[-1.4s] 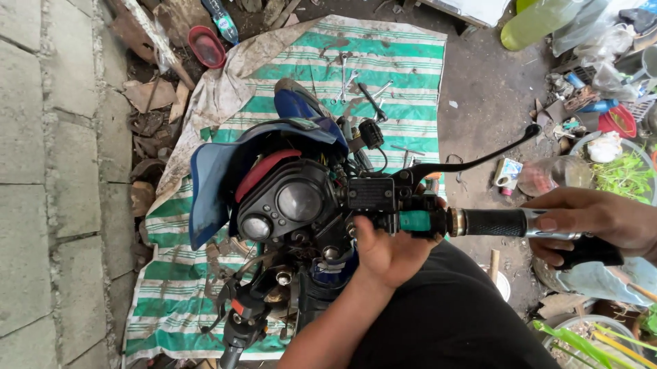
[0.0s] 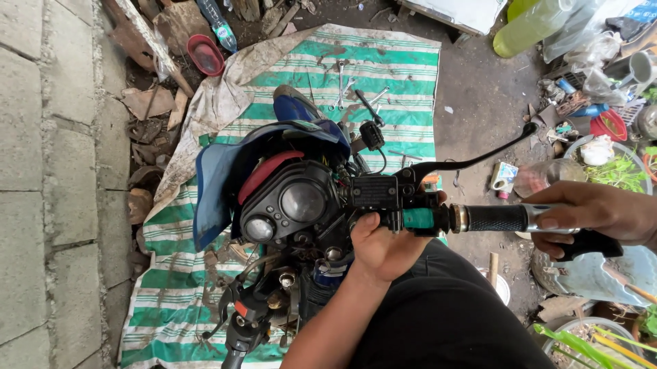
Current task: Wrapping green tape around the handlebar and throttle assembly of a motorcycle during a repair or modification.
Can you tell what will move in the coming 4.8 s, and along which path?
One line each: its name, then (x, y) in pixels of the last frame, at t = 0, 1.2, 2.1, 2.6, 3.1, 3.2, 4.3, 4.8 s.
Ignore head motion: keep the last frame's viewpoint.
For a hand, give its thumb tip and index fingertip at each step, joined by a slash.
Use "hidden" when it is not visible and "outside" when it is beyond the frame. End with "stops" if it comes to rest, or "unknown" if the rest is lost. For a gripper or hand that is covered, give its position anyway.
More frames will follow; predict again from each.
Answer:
black-handled hand tool: (593, 245) (603, 197) (590, 184) (581, 177) (621, 226) (605, 244) (587, 252) (579, 251)
left hand: (377, 215)/(423, 184) (370, 208)/(411, 180) (371, 198)/(395, 179) (373, 206)/(410, 183) (372, 207)/(401, 182) (371, 209)/(404, 181) (413, 244)/(404, 234) (426, 235)/(398, 223)
right hand: (539, 229)/(545, 246) (626, 178)/(602, 182) (656, 135)/(640, 136) (604, 144)/(594, 152) (580, 204)/(556, 225) (543, 228)/(534, 236) (533, 237)/(527, 222) (532, 233)/(525, 224)

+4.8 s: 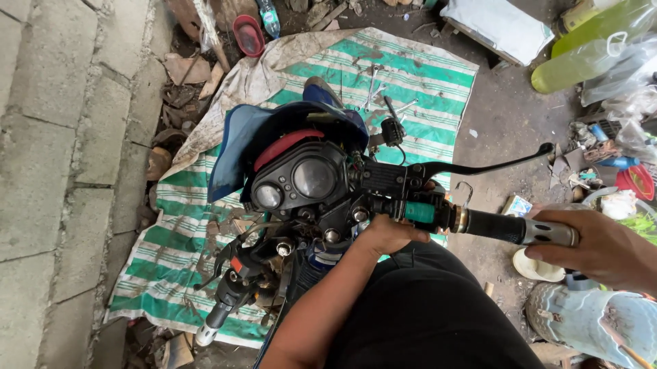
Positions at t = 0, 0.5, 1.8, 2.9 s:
black-handled hand tool: (577, 277) (594, 275) (602, 285) (604, 278)
left hand: (428, 236)/(402, 222) (425, 237)/(408, 236) (390, 203)/(437, 183) (403, 203)/(435, 188)
right hand: (532, 251)/(527, 243) (532, 241)/(551, 259) (536, 262)/(539, 268) (536, 248)/(548, 269)

